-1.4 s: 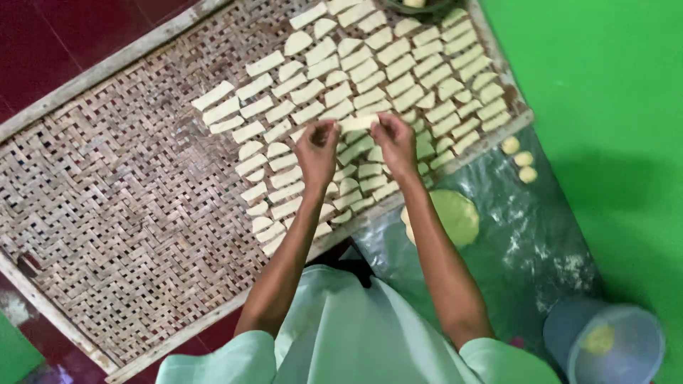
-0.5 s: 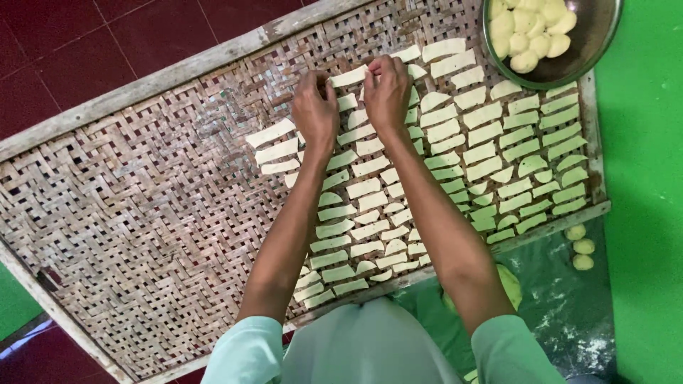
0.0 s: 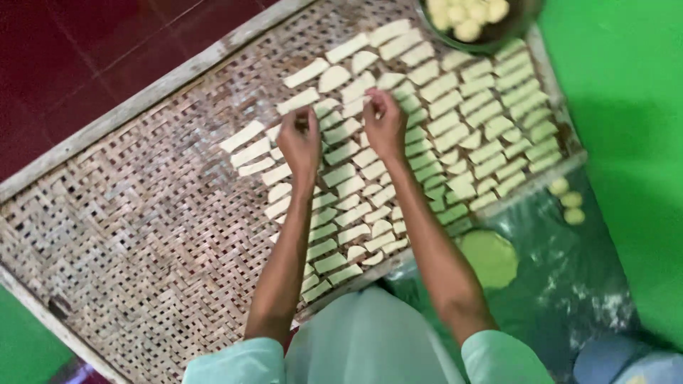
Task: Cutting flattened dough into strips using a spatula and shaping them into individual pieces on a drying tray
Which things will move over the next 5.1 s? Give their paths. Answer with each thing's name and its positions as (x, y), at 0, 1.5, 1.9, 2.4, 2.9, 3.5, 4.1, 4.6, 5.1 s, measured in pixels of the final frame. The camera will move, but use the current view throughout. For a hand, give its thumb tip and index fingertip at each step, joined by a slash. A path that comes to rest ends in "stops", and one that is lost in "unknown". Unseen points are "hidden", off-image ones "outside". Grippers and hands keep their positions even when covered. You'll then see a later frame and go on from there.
pale dough strip: hidden outside outside outside (487, 366) (334, 204) (273, 126) (269, 120) (248, 181)
left hand: (313, 115)/(311, 112) outside outside outside (481, 368)/(480, 358) (317, 211)/(313, 206) (258, 129)/(252, 121) (254, 128)/(244, 118) (324, 218)/(325, 212)
right hand: (365, 104)/(365, 94) outside outside outside (495, 370)/(497, 360) (348, 206)/(352, 197) (286, 122)/(285, 118) (283, 116)/(284, 114) (351, 214)/(350, 203)

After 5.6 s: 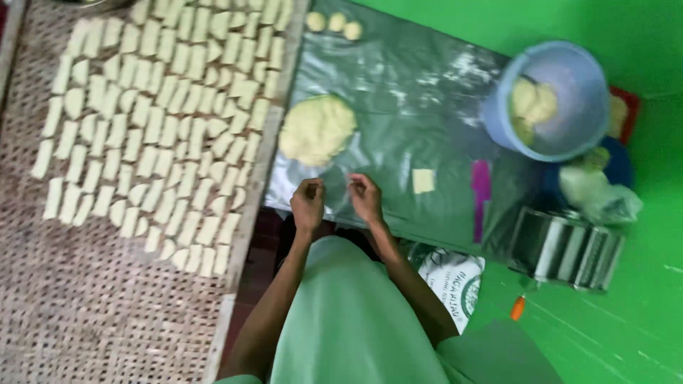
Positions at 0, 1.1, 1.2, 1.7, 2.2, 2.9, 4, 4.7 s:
pale dough strip: (418, 180) (418, 180) (418, 180) (423, 166) (365, 197) (228, 211) (120, 193) (111, 166)
left hand: (321, 188)/(322, 184) (456, 175)/(453, 165) (451, 173)/(449, 165) (442, 178)/(434, 170) (366, 215)/(372, 210) (182, 235)/(183, 236) (57, 207)/(50, 207) (125, 234)/(126, 230)
right hand: (351, 187)/(349, 177) (463, 182)/(467, 180) (466, 184)/(468, 181) (477, 174)/(480, 169) (385, 210)/(375, 201) (201, 224)/(191, 217) (72, 185)/(64, 186) (176, 219)/(173, 212)

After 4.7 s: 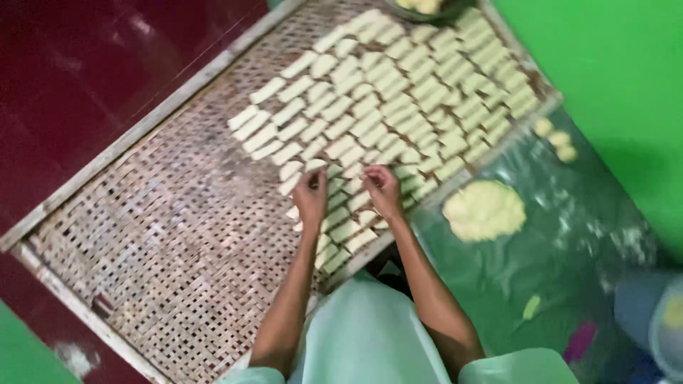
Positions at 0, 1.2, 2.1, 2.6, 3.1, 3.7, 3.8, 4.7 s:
pale dough strip: (531, 307) (580, 268) (414, 260) (290, 181) (268, 147) (239, 164) stops
left hand: (324, 174)/(324, 170) (533, 281)/(532, 277) (407, 262)/(408, 259) (284, 184)/(282, 183) (255, 152)/(254, 153) (249, 181)/(247, 176) (267, 196)/(266, 195) (538, 218)/(544, 181)
right hand: (363, 179)/(363, 171) (564, 273)/(569, 272) (422, 265)/(418, 256) (299, 185)/(297, 178) (276, 147)/(276, 143) (289, 163)/(285, 155) (310, 180)/(309, 170) (518, 233)/(522, 226)

